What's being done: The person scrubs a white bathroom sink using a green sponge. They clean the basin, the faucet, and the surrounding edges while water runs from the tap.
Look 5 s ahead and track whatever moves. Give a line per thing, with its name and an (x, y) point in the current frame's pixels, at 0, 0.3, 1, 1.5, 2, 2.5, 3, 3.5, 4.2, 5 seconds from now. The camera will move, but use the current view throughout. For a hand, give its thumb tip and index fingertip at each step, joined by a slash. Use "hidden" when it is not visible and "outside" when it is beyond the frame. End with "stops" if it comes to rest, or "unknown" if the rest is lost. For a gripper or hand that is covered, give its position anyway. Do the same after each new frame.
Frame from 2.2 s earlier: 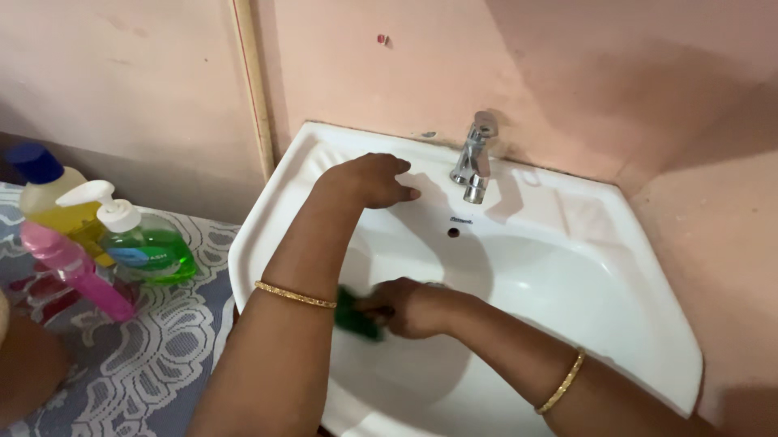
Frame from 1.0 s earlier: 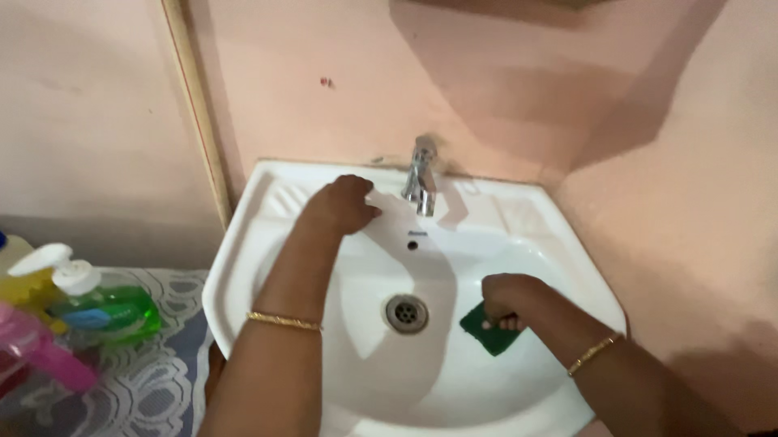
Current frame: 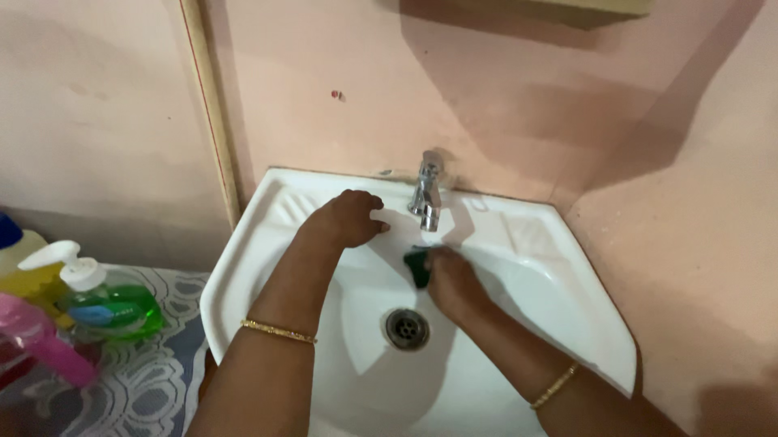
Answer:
green scouring sponge: (419, 266) (409, 268) (438, 251) (472, 260) (387, 305) (378, 322) (363, 378) (317, 335) (251, 272) (291, 415)
left hand: (385, 229)/(378, 206) (400, 215)/(387, 212) (404, 232)/(391, 229) (403, 241)/(397, 223) (403, 241)/(395, 222) (407, 241)/(395, 225) (402, 239)/(392, 227) (352, 152)/(343, 144) (425, 205)/(429, 188) (242, 280)/(228, 258)
right hand: (434, 280)/(429, 271) (422, 278)/(420, 272) (447, 250)/(447, 245) (466, 263)/(479, 249) (404, 325)/(393, 314) (397, 334)/(385, 326) (386, 364)/(362, 371) (318, 345)/(304, 300) (275, 273)/(251, 260) outside/(317, 419)

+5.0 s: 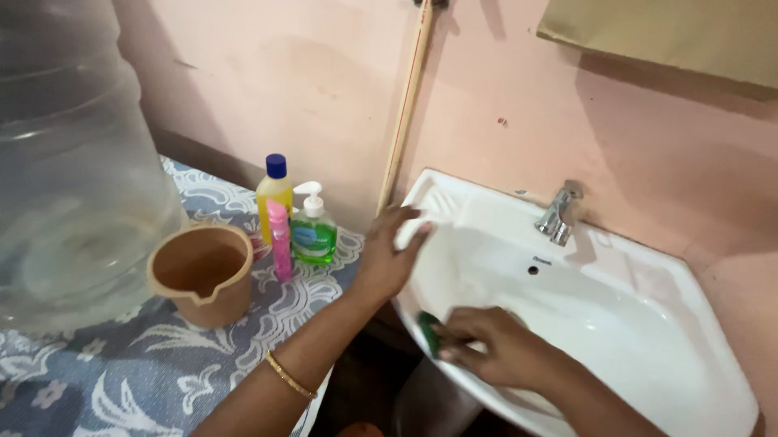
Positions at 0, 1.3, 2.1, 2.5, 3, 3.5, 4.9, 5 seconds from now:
green scouring sponge: (430, 334) (404, 203) (487, 363) (404, 304) (452, 368) (433, 341) (701, 405) (667, 411)
left hand: (429, 226)/(417, 212) (379, 270)/(377, 240) (397, 283)/(404, 247) (387, 286)/(385, 239) (390, 281)/(401, 259) (421, 312)/(421, 312) stops
right hand: (449, 358)/(447, 345) (410, 215)/(402, 200) (503, 376)/(484, 361) (438, 335)/(404, 312) (461, 390)/(455, 375) (423, 363)/(433, 353) (706, 433)/(702, 411) (660, 434)/(661, 417)

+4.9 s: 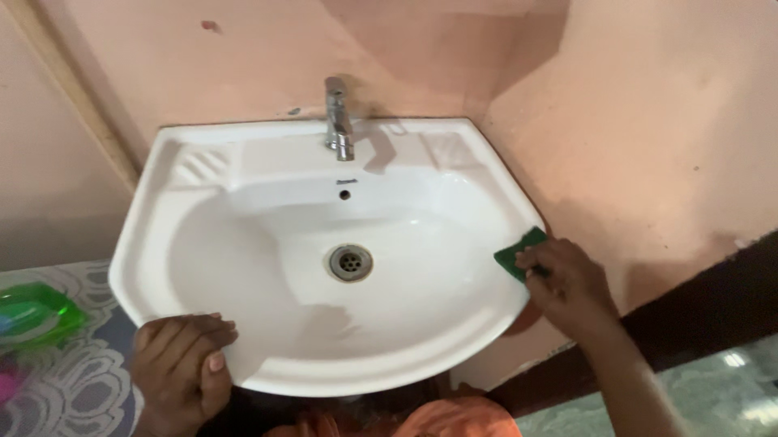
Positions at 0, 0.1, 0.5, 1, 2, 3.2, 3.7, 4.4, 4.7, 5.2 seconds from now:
green scouring sponge: (520, 256) (501, 277) (513, 263) (312, 369) (243, 306) (262, 295) (254, 242) (255, 264) (282, 290) (309, 246)
left hand: (213, 342)/(226, 335) (216, 343)/(229, 333) (218, 344)/(228, 333) (226, 338)/(234, 327) (216, 351)/(177, 302) (213, 353)/(194, 300) (219, 349)/(235, 314) stops
right hand: (530, 277)/(523, 261) (503, 300)/(499, 285) (533, 285)/(515, 273) (342, 392)/(326, 374) (275, 319)/(238, 317) (302, 299)/(255, 284) (297, 273)/(246, 238) (300, 270)/(266, 260) (300, 285)/(277, 283) (344, 253)/(313, 248)

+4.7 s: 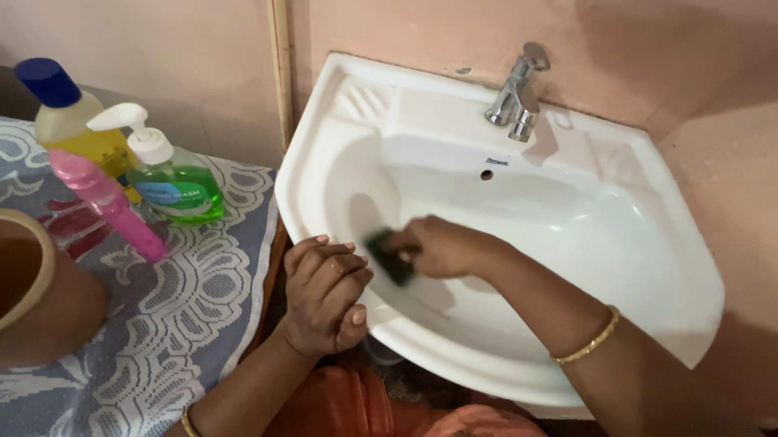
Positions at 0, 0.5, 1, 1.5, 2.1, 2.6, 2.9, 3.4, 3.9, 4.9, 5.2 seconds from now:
green scouring sponge: (390, 256) (418, 218) (460, 225) (480, 231) (500, 280) (479, 289) (471, 288) (484, 288) (479, 282) (407, 220) (386, 202)
right hand: (411, 257)/(385, 247) (452, 236)/(419, 221) (478, 227)/(476, 228) (494, 226)/(486, 226) (485, 275)/(490, 264) (468, 284)/(470, 280) (463, 289)/(469, 281) (474, 286)/(474, 280) (462, 279)/(466, 274) (465, 235)/(460, 229) (425, 239)/(385, 204)

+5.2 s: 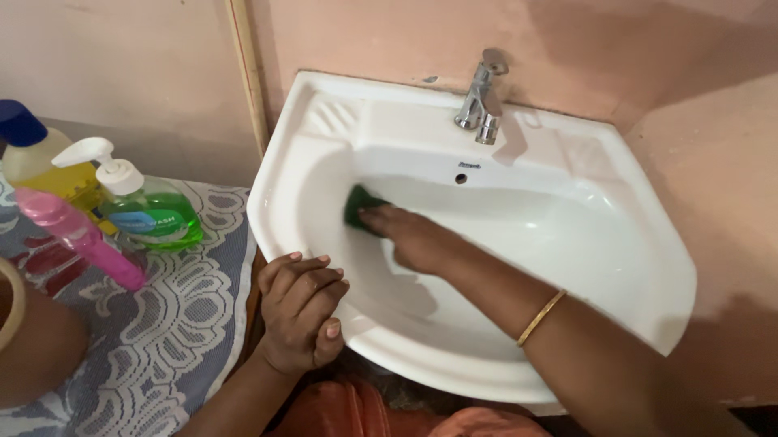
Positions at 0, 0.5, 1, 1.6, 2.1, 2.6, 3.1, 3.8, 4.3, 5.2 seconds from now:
green scouring sponge: (365, 211) (381, 202) (360, 201) (376, 188) (384, 184) (394, 175) (391, 203) (422, 223) (381, 206) (510, 205)
left hand: (335, 315)/(345, 284) (333, 315)/(344, 282) (331, 317)/(343, 284) (327, 314)/(340, 282) (328, 318)/(339, 285) (329, 319)/(338, 287) (337, 320)/(345, 287) (410, 247)/(403, 223) (415, 231)/(414, 222) (493, 258)/(518, 208)
right hand: (406, 245)/(364, 213) (406, 247)/(377, 202) (396, 249)/(343, 207) (406, 230)/(372, 188) (401, 210)/(383, 194) (432, 207)/(396, 177) (432, 230)/(392, 205) (529, 151)/(535, 148) (542, 145)/(549, 144) (537, 153)/(544, 146)

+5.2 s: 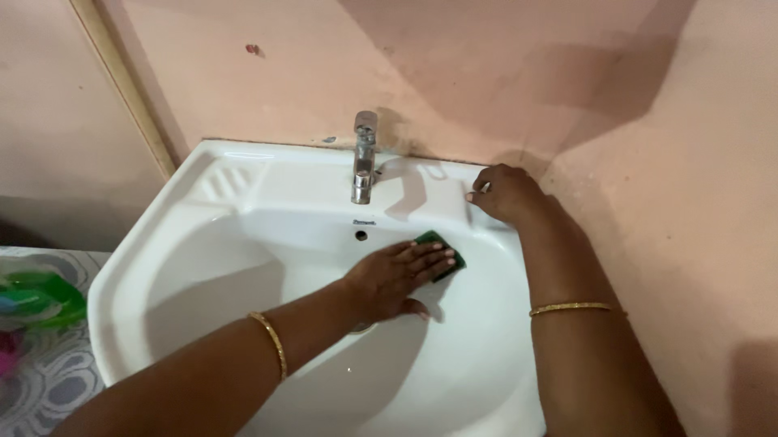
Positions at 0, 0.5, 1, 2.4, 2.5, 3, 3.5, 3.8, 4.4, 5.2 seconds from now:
green scouring sponge: (438, 255) (458, 269) (485, 307) (462, 320) (480, 358) (437, 306) (444, 327) (428, 310) (377, 299) (428, 293)
left hand: (420, 314)/(447, 258) (497, 307)/(480, 263) (507, 330)/(511, 327) (485, 363)/(482, 325) (474, 394)/(487, 368) (457, 367)/(453, 307) (442, 355)/(437, 319) (428, 346)/(425, 316) (388, 305)/(387, 290) (402, 313)/(401, 310)
right hand: (470, 200)/(480, 192) (475, 188)/(470, 182) (467, 187)/(472, 182) (467, 190)/(469, 185) (466, 190)/(471, 187) (454, 184)/(459, 188) (456, 191)/(459, 183) stops

